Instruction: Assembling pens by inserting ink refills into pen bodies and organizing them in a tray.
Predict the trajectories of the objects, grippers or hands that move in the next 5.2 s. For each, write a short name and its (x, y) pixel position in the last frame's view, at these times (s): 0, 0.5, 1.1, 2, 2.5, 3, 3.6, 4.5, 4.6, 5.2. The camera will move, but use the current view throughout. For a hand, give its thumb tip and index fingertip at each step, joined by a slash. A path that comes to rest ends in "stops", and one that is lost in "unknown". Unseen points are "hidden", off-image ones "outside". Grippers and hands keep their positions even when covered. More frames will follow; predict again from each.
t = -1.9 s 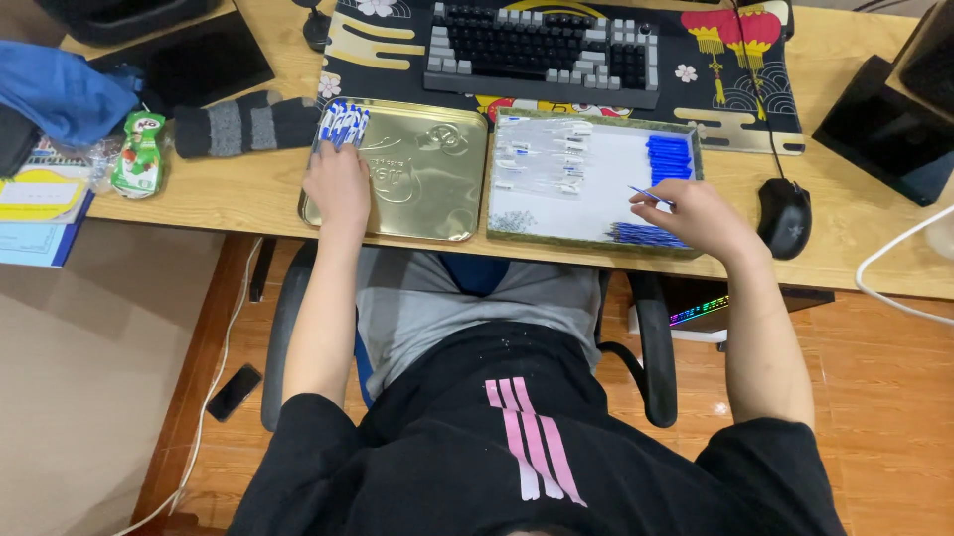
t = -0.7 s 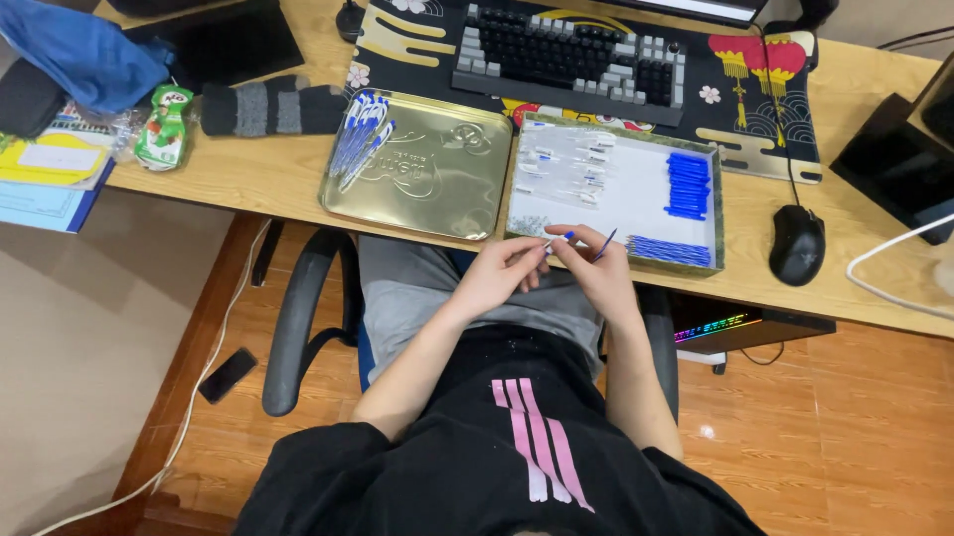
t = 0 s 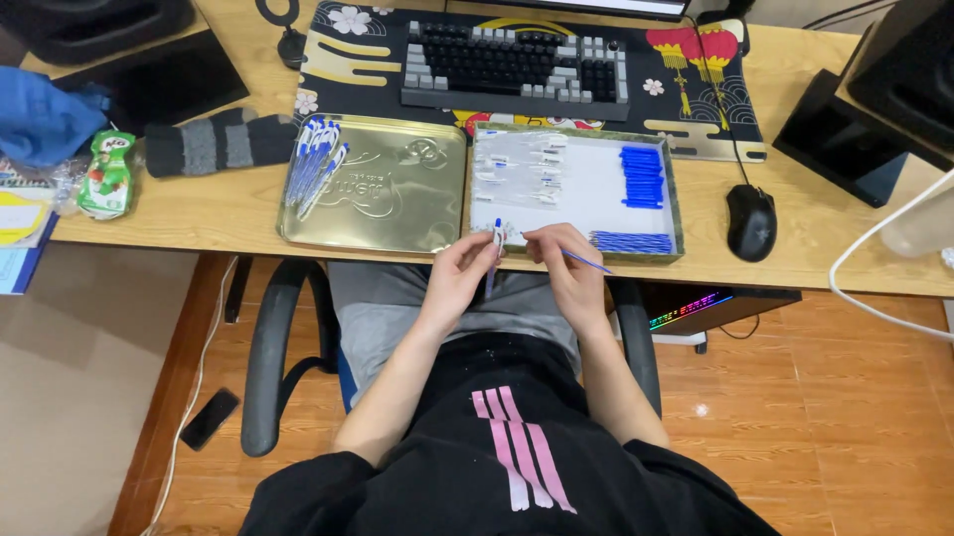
thin blue ink refill: (586, 262) (552, 275) (543, 271) (549, 253) (577, 239) (558, 241) (587, 240) (619, 159) (618, 160) (631, 163)
clear pen with white clip: (493, 256) (494, 249) (492, 247) (498, 256) (501, 254) (500, 262) (511, 263) stops
blue pen plunger: (498, 223) (474, 222) (475, 226) (489, 237) (509, 242) (514, 248) (531, 249) (628, 168) (628, 168) hidden
left hand: (494, 249)/(496, 235) (490, 244)/(490, 230) (490, 249)/(485, 234) (504, 258)/(496, 237) (510, 266)/(501, 244) (511, 266)/(498, 253) (517, 272)/(509, 257) (517, 276)/(518, 257) (518, 279)/(519, 258) (519, 276)/(521, 249)
right hand: (542, 234)/(522, 237) (508, 254)/(498, 248) (505, 250)/(499, 247) (510, 247)/(500, 250) (554, 233)/(531, 221) (515, 250)/(516, 241) (538, 242)/(538, 238) (629, 169)/(630, 164) (629, 171)/(629, 164) (618, 165)/(621, 161)

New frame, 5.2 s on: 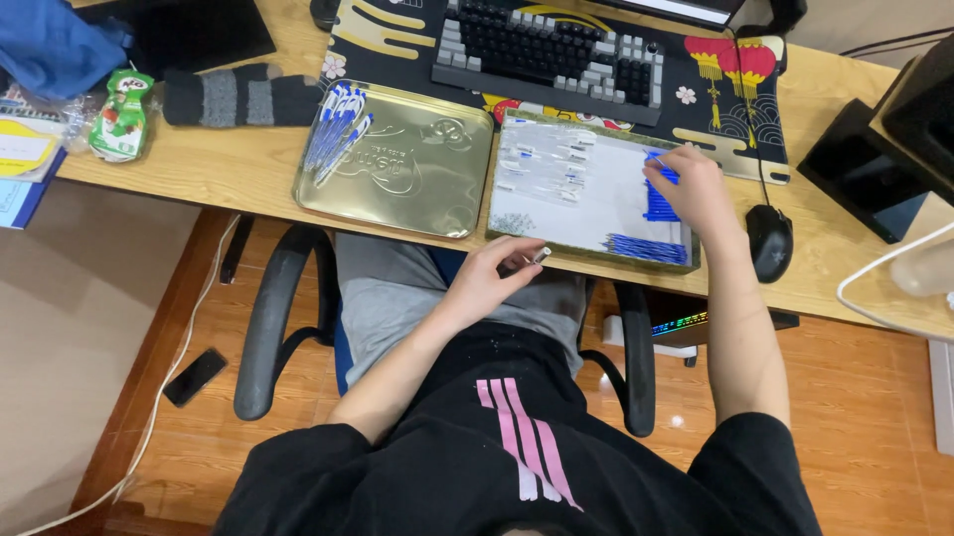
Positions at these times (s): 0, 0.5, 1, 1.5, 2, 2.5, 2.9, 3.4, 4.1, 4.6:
thin blue ink refill: (660, 168) (585, 256) (557, 277) (629, 247) (621, 232) (719, 160) (552, 159) (539, 156) (564, 150) (580, 194)
clear pen with white clip: (532, 259) (512, 254) (509, 245) (563, 238) (570, 221) (672, 121) (561, 167) hidden hidden hidden
thin blue ink refill: hidden hidden (512, 250) (556, 238) (556, 240) (556, 235) (555, 234) (555, 229) (538, 211) (526, 210)
left hand: (539, 270)/(544, 242) (513, 244)/(515, 213) (481, 218)/(486, 202) (513, 238)/(515, 227) (539, 264)/(541, 255) (535, 262)/(537, 253) (534, 260)/(538, 251) (533, 259)/(535, 251) (521, 247)/(524, 240) (514, 241)/(516, 234)
right hand: (647, 169)/(650, 166) (555, 249)/(544, 258) (529, 284)/(532, 270) (575, 246)/(576, 231) (567, 227)/(566, 219) (655, 136)/(653, 125) (551, 167)/(547, 157) (543, 166)/(539, 154) (543, 150)/(538, 152) (534, 192)/(524, 190)

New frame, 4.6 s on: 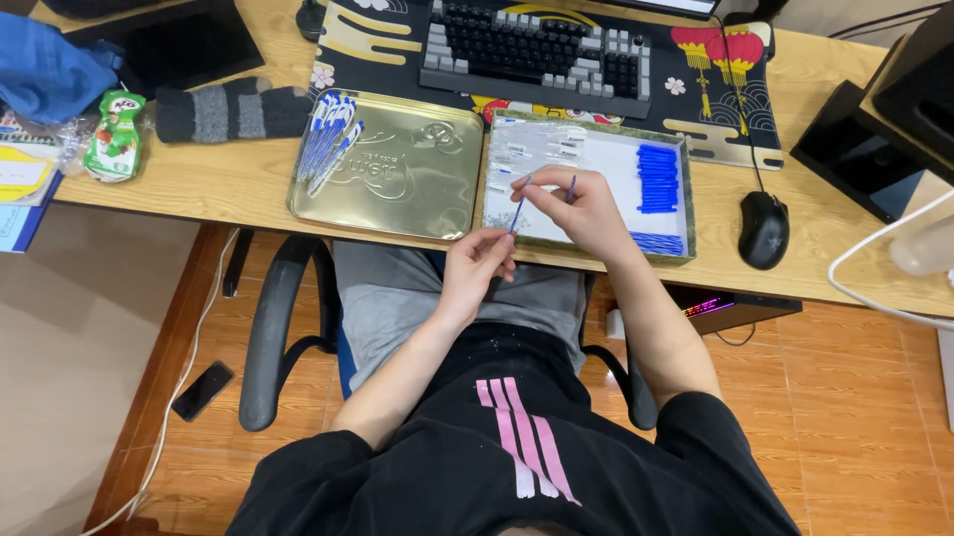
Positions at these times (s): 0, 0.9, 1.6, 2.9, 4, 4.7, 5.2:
thin blue ink refill: (571, 189) (613, 186) (556, 217) (549, 203) (643, 212) (645, 215) (643, 205)
thin blue ink refill: (519, 208) (521, 199) (517, 193) (514, 197) (640, 236) hidden hidden
left hand: (510, 240)/(511, 233) (507, 237)/(511, 231) (504, 234)/(509, 228) (503, 235)/(508, 230) (502, 234)/(514, 233) (397, 173)/(402, 171) (343, 175)/(331, 166)
right hand: (525, 190)/(516, 189) (602, 202)/(602, 199) (555, 236)/(551, 231) (530, 206)/(524, 208) (652, 238)/(652, 239) (640, 230)/(648, 234) (636, 215)/(634, 212)

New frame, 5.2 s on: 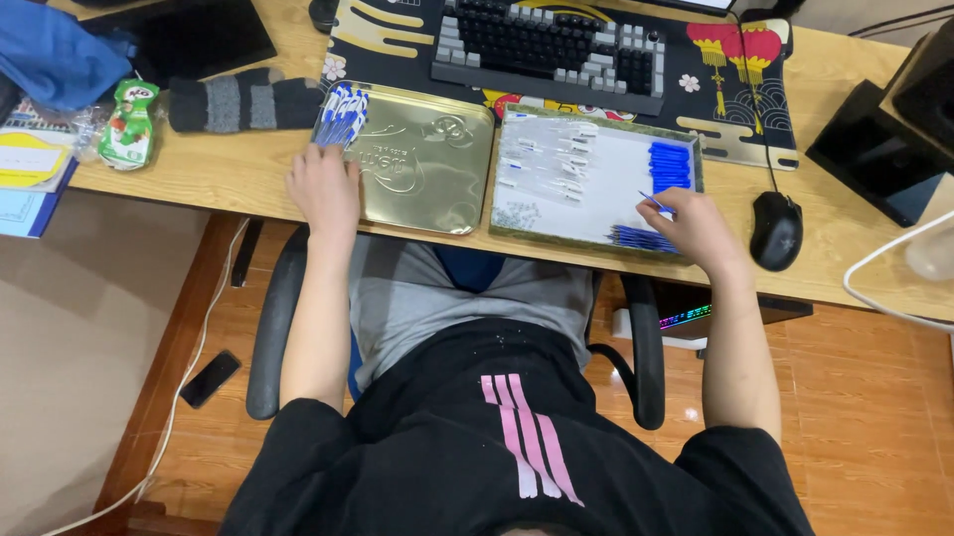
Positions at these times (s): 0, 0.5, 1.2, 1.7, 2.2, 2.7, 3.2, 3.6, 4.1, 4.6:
thin blue ink refill: (654, 203) (641, 207) (615, 236) (598, 214) (585, 248) (572, 251) (553, 266) (560, 263) (573, 242) (578, 230)
clear pen with white clip: (347, 138) (361, 142) (567, 233) (532, 232) (522, 229) (513, 242) (517, 242) (520, 239) (525, 244) (537, 243)
blue pen plunger: hidden (368, 123) (540, 244) (541, 214) (527, 203) (521, 201) (506, 192) (505, 197) (515, 211) (540, 223)
left hand: (353, 167)/(341, 158) (352, 162)/(343, 162) (531, 254)/(540, 239) (516, 229)/(527, 221) (514, 229)/(512, 213) (519, 235)/(512, 213) (505, 223)/(506, 208) (508, 225)/(505, 206) (516, 236)/(512, 218) (538, 251)/(527, 224)
right hand: (647, 213)/(645, 209) (628, 213)/(626, 210) (567, 229)/(562, 221) (582, 218)/(569, 242) (554, 233)/(543, 227) (545, 239)/(534, 232) (523, 244)/(518, 233) (529, 240)/(520, 232) (537, 235)/(526, 229) (551, 231)/(545, 219)

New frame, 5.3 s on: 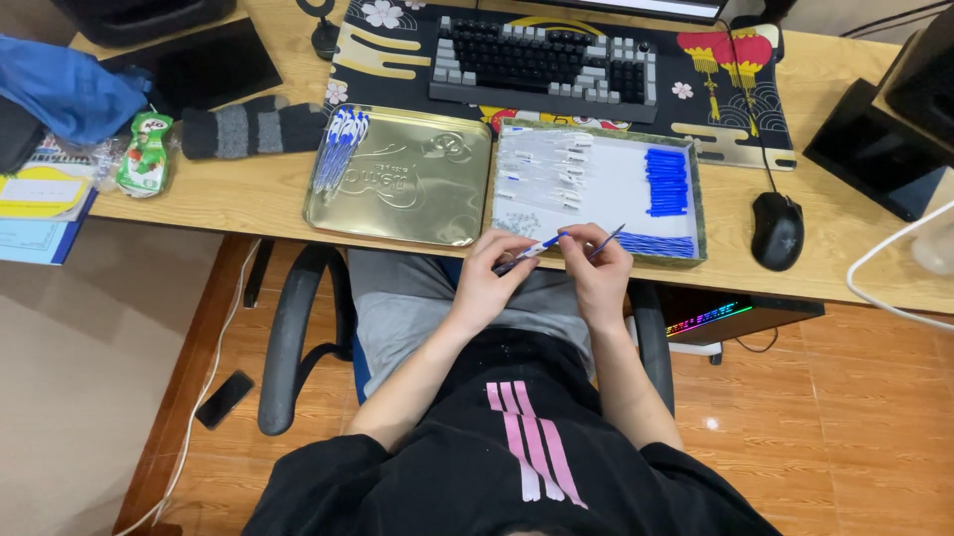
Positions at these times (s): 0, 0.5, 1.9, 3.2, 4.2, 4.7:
thin blue ink refill: (607, 241) (611, 243) (663, 159) (622, 233) (732, 121) (569, 156)
clear pen with white clip: (525, 255) (536, 259) (536, 258) (548, 229) (679, 100) (561, 161)
blue pen plunger: (552, 240) (557, 244) (663, 174) hidden hidden hidden
thin blue ink refill: hidden hidden hidden (542, 229) (522, 217) (496, 196)
left hand: (536, 260)/(533, 240) (548, 271)/(544, 243) (545, 268)/(546, 246) (503, 235)/(498, 214) (508, 241)/(513, 230) (490, 227)/(494, 211)
right hand: (562, 238)/(563, 231) (565, 240)/(565, 234) (662, 176)/(665, 169) (574, 237)/(574, 220) (667, 107)/(665, 90) (562, 164)/(562, 149)

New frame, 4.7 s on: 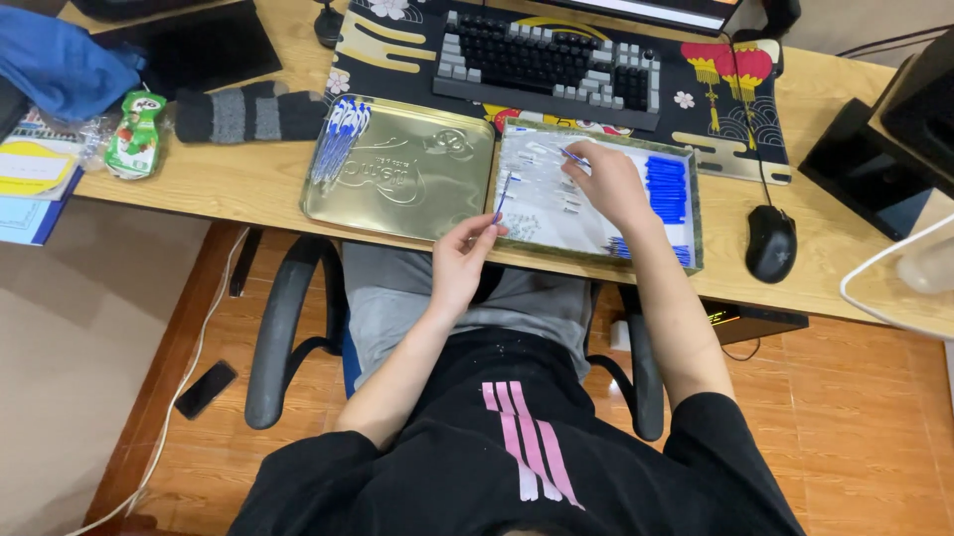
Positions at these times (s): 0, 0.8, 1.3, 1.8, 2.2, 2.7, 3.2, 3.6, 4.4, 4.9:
thin blue ink refill: (575, 159) (575, 175) (576, 172) (542, 212) (553, 194) (558, 222) (654, 226) (644, 218) (640, 199) (602, 205)
thin blue ink refill: (502, 197) (513, 203) (515, 202) (517, 203) (510, 200) (579, 228) (637, 234) (638, 238) hidden hidden
clear pen with white clip: hidden hidden hidden hidden hidden hidden hidden hidden (377, 134) (508, 200)
left hand: (495, 228)/(499, 212) (505, 235)/(507, 219) (506, 235)/(510, 221) (507, 234)/(512, 221) (507, 236)/(509, 221) (521, 246)/(524, 230) (441, 177)/(448, 168) (369, 161)/(363, 151) (364, 157)/(362, 151) (496, 229)/(498, 202)
right hand: (568, 167)/(568, 152) (536, 180)/(522, 166) (555, 193)/(547, 180) (542, 231)/(537, 225) (539, 205)/(536, 199) (565, 229)/(555, 222) (652, 253)/(649, 254) (653, 255)/(657, 255) (637, 205)/(632, 203) (637, 197)/(612, 197)

